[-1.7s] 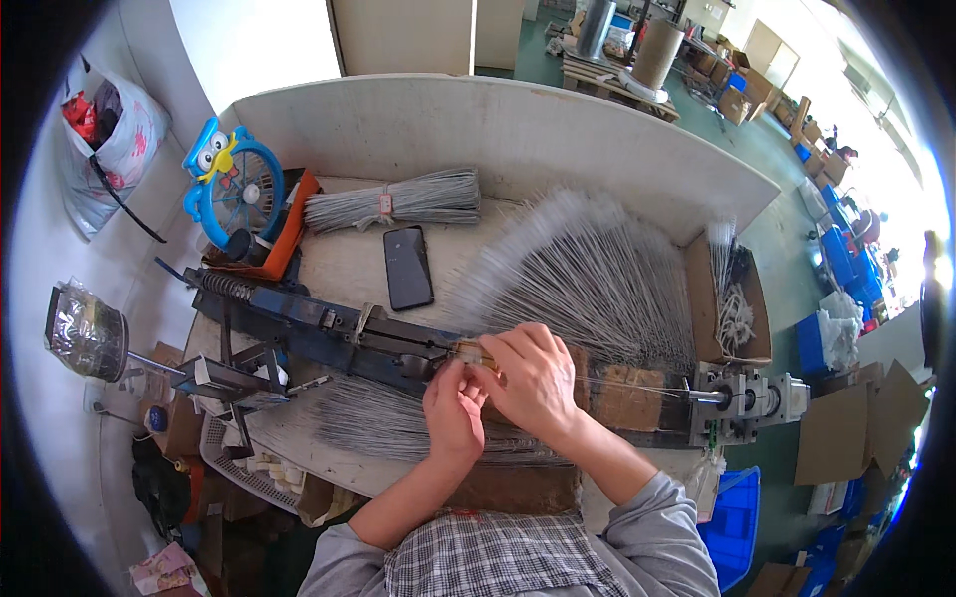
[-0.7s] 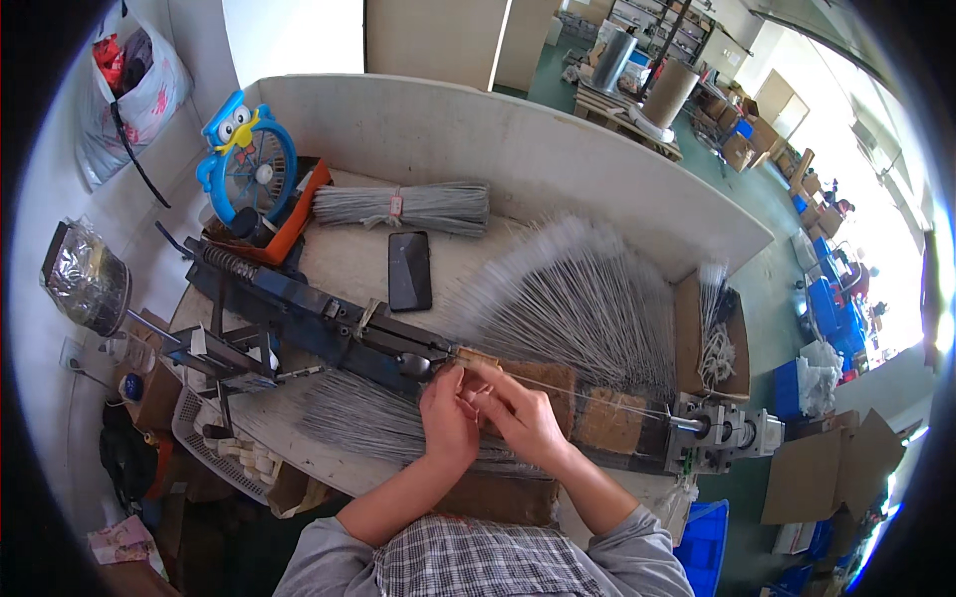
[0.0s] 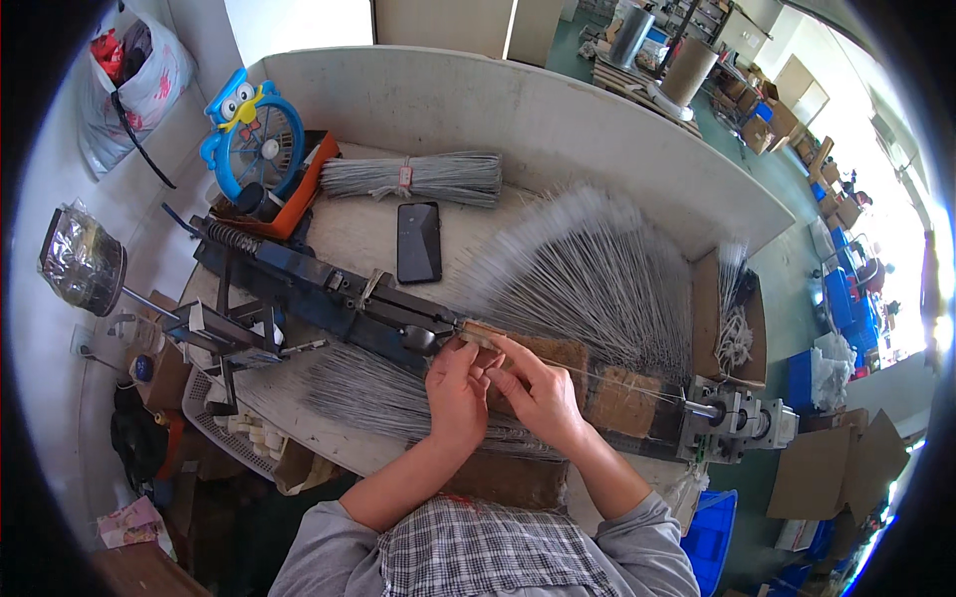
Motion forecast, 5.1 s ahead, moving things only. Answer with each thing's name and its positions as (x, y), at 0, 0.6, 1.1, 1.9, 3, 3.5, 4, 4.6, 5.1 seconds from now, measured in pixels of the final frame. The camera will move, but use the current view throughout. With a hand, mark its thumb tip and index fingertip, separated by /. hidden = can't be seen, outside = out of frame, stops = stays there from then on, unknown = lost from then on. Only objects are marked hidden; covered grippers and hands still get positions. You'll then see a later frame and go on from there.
small yellow-brown bristle clip: (481, 333) (479, 331) (479, 343) (476, 351) stops
light blue lever handle: hidden hidden hidden (435, 374) (428, 354) (387, 347) (387, 347) (387, 347) (449, 375)
thin wire brush stem: (575, 370) (575, 370) (591, 382) (581, 364) (581, 364) (581, 364) hidden hidden hidden
thin wire brush stem: hidden hidden hidden hidden hidden (704, 290) (618, 300) (587, 375) (586, 373)
small tuft of white bristles: (475, 340) (474, 334) (482, 344) (517, 341) (517, 341) (517, 341) hidden hidden hidden
left hand: (470, 344)/(477, 336) (481, 346)/(484, 340) (434, 339)/(474, 334) (220, 377)/(233, 387) (416, 340)/(455, 363) (543, 416)/(548, 405) (531, 292)/(530, 291) (388, 348)/(414, 367) (454, 361)/(447, 373)
right hand: (496, 374)/(501, 338) (496, 365)/(497, 333) (528, 376)/(531, 357) (563, 439)/(567, 435) (581, 446)/(583, 437) (744, 397)/(746, 383) (666, 400)/(667, 389) (469, 339)/(470, 328) (483, 339)/(483, 329)

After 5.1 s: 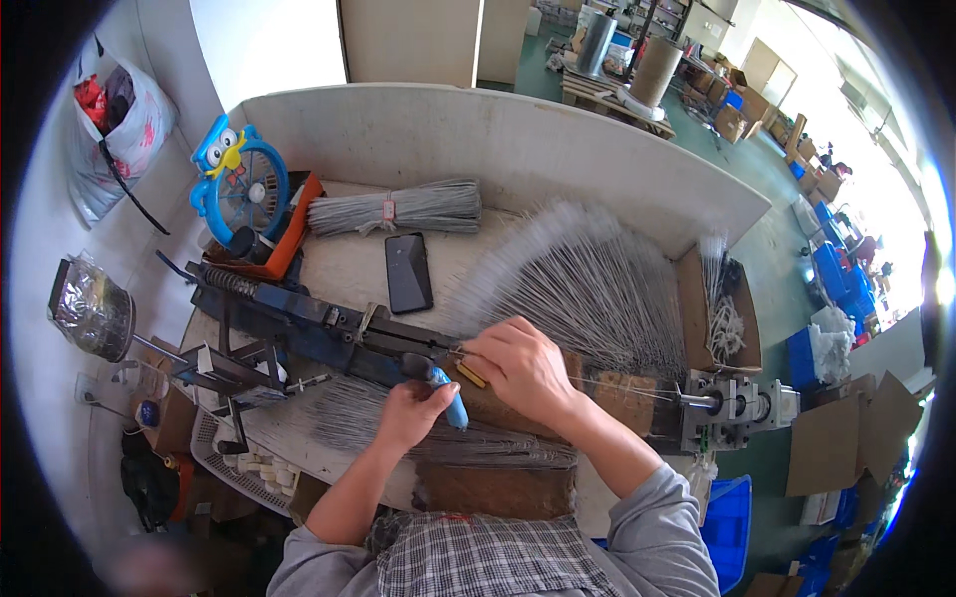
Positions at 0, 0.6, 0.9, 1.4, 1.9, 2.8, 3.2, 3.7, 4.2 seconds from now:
small yellow-brown bristle clip: (471, 373) (473, 371) hidden hidden hidden (490, 340) (477, 355) (466, 354) (468, 355)
left hand: (452, 384)/(447, 396) (408, 389)/(398, 383) (312, 378)/(327, 385) (319, 372)/(327, 376) (524, 372)/(532, 376) (471, 360)/(478, 364) (469, 365)/(479, 376) (436, 359)/(459, 357) (466, 367)/(468, 358)
right hand: (476, 360)/(476, 351) (478, 386)/(478, 358) (488, 374)/(486, 353) (520, 388)/(509, 379) (576, 376)/(573, 364) (511, 352)/(515, 337) (494, 360)/(497, 348) (470, 367)/(478, 342) (492, 376)/(483, 355)

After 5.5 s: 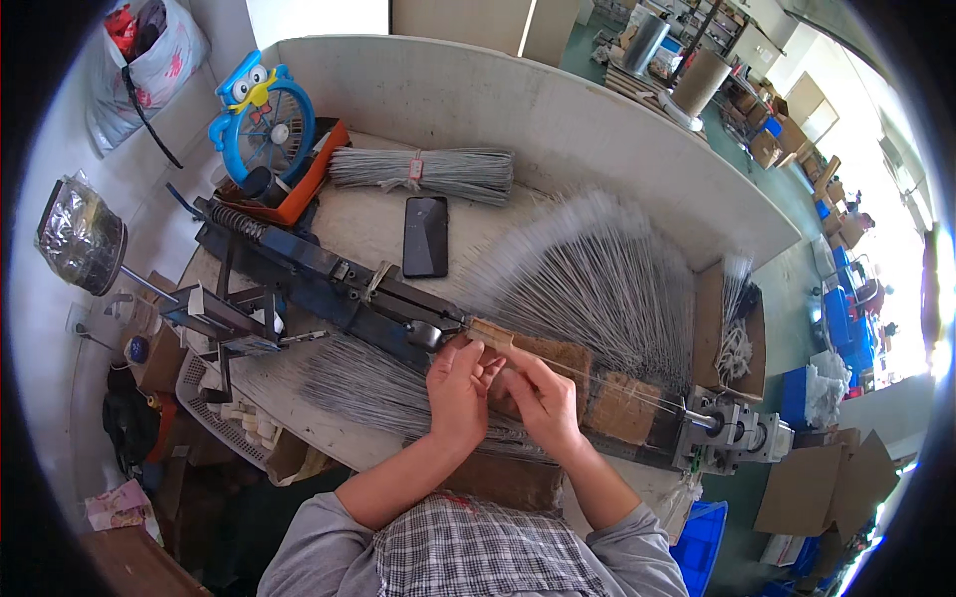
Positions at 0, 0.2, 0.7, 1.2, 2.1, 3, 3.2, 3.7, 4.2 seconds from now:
light blue lever handle: (451, 372) (451, 372) (451, 372) (451, 372) (451, 372) (473, 379) (409, 348) (388, 340) (388, 340)
thin wire brush stem: hidden hidden hidden hidden hidden hidden hidden (660, 324) (609, 300)
small tuft of white bristles: (482, 342) (486, 339) (483, 338) (484, 342) (502, 338) (502, 338) (502, 338) hidden hidden
left hand: (473, 342)/(482, 335) (466, 342)/(479, 339) (477, 339)/(487, 334) (430, 334)/(476, 331) (207, 362)/(224, 368) (481, 369)/(484, 375) (391, 323)/(439, 360) (555, 370)/(556, 365) (510, 314)/(506, 319)
right hand: (504, 374)/(501, 345) (494, 374)/(486, 348) (500, 368)/(505, 333) (534, 375)/(536, 354) (570, 450)/(568, 445) (619, 458)/(613, 452) (624, 463)/(624, 460) (726, 406)/(728, 392) (663, 407)/(666, 395)

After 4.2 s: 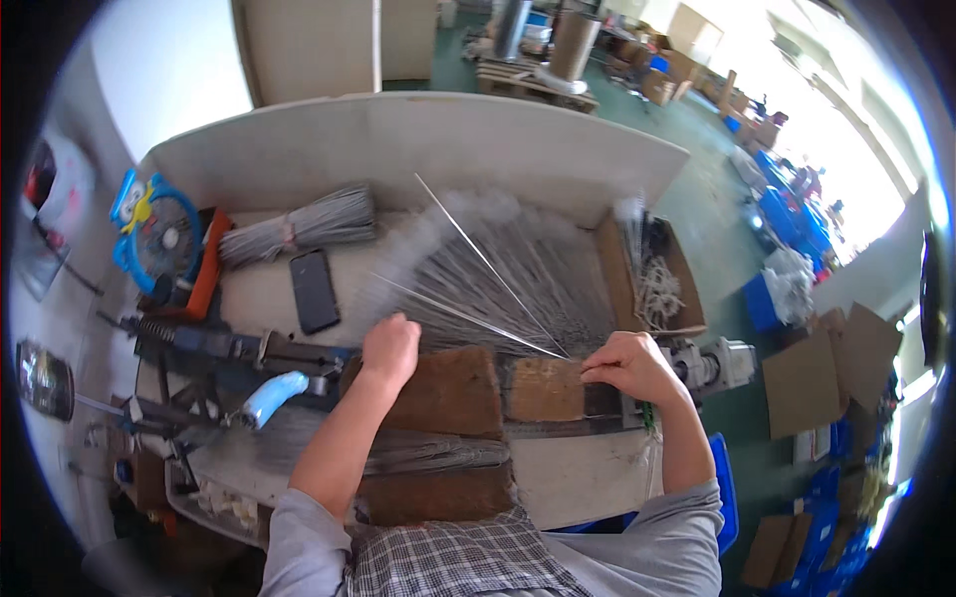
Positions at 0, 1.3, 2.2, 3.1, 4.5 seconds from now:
small yellow-brown bristle clip: (386, 378) (386, 378) (408, 395) (393, 356) (378, 361)
light blue lever handle: (275, 397) (350, 406) (343, 402) stops
thin wire brush stem: (490, 291) (479, 371) stops
left hand: (410, 335)/(408, 341) (373, 400)/(371, 395) (240, 419)/(249, 420) (369, 369)/(379, 369) (378, 373)/(376, 364)
right hand: (582, 376)/(583, 364) (413, 412)/(410, 399) (421, 404)/(410, 385) (416, 361)/(416, 348) (406, 379)/(395, 359)

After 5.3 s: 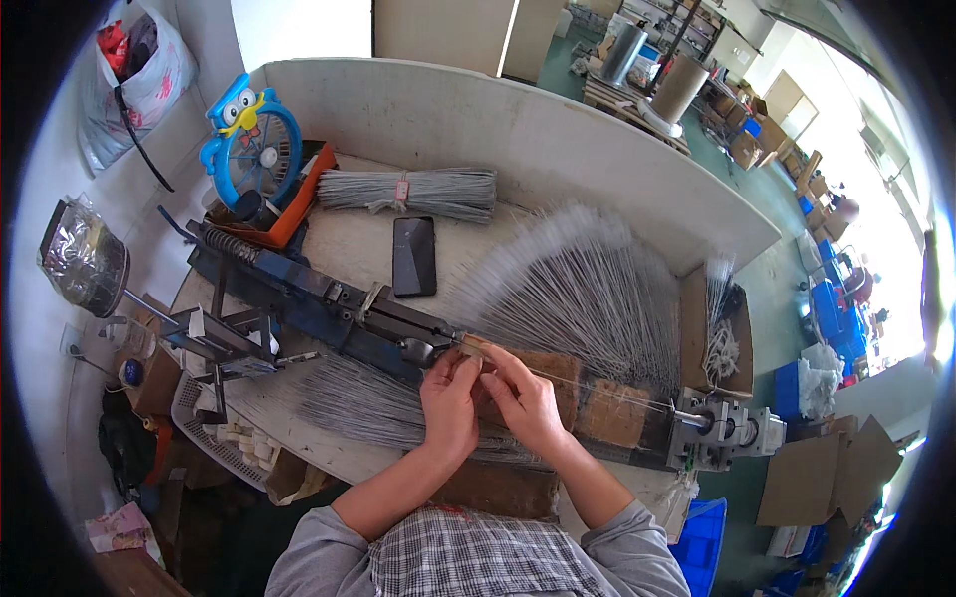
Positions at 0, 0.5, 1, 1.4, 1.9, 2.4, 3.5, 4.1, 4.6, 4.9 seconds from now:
small yellow-brown bristle clip: (474, 345) (477, 348) (481, 351) (480, 347) (479, 353) (478, 365) stops
thin wire brush stem: (568, 382) (568, 382) (568, 382) (568, 382) (574, 392) (575, 383) (575, 383) (575, 383) (574, 348) hidden
small tuft of white bristles: (469, 351) (474, 353) (479, 356) (479, 352) (478, 358) (510, 356) (510, 356) (510, 356) hidden hidden
left hand: (473, 355)/(477, 348) (462, 357)/(473, 348) (445, 355)/(471, 354) (470, 359)/(476, 345) (428, 352)/(466, 347) (449, 393)/(445, 371) (371, 402)/(378, 396) (367, 363)/(416, 386) (529, 338)/(531, 338) (558, 300)/(579, 283)
right hand: (486, 380)/(489, 345) (479, 382)/(482, 344) (477, 391)/(472, 358) (493, 386)/(497, 346) (526, 385)/(526, 369) (547, 425)/(550, 416) (544, 463)/(544, 454) (535, 467)/(539, 462) (568, 476)/(571, 466) (646, 452)/(640, 440)

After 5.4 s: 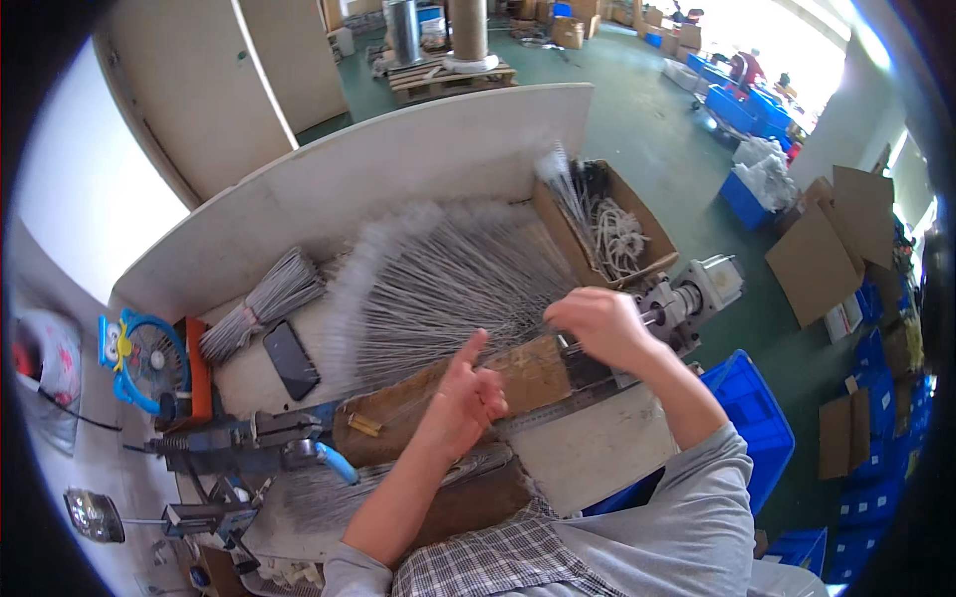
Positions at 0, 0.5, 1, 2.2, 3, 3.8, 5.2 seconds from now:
small yellow-brown bristle clip: (364, 425) (364, 425) (364, 425) hidden (387, 434) (410, 399) (348, 416)
light blue lever handle: (336, 463) (336, 463) (336, 463) (360, 455) (333, 456) (333, 456) hidden
thin wire brush stem: hidden (483, 390) (415, 426) (439, 393) (457, 383) stops
small tuft of white bristles: hidden hidden hidden hidden (272, 491) (375, 415) (344, 421)
left hand: (492, 374)/(505, 358) (498, 374)/(514, 377) (441, 414)/(450, 424) (360, 451)/(354, 450) (269, 497)/(283, 493) (375, 428)/(383, 425) (334, 428)/(349, 413)
right hand: (569, 316)/(559, 311) (583, 349)/(574, 336) (470, 401)/(461, 393) (347, 423)/(343, 415) (394, 434)/(391, 424) (422, 398)/(415, 387) (352, 429)/(341, 402)

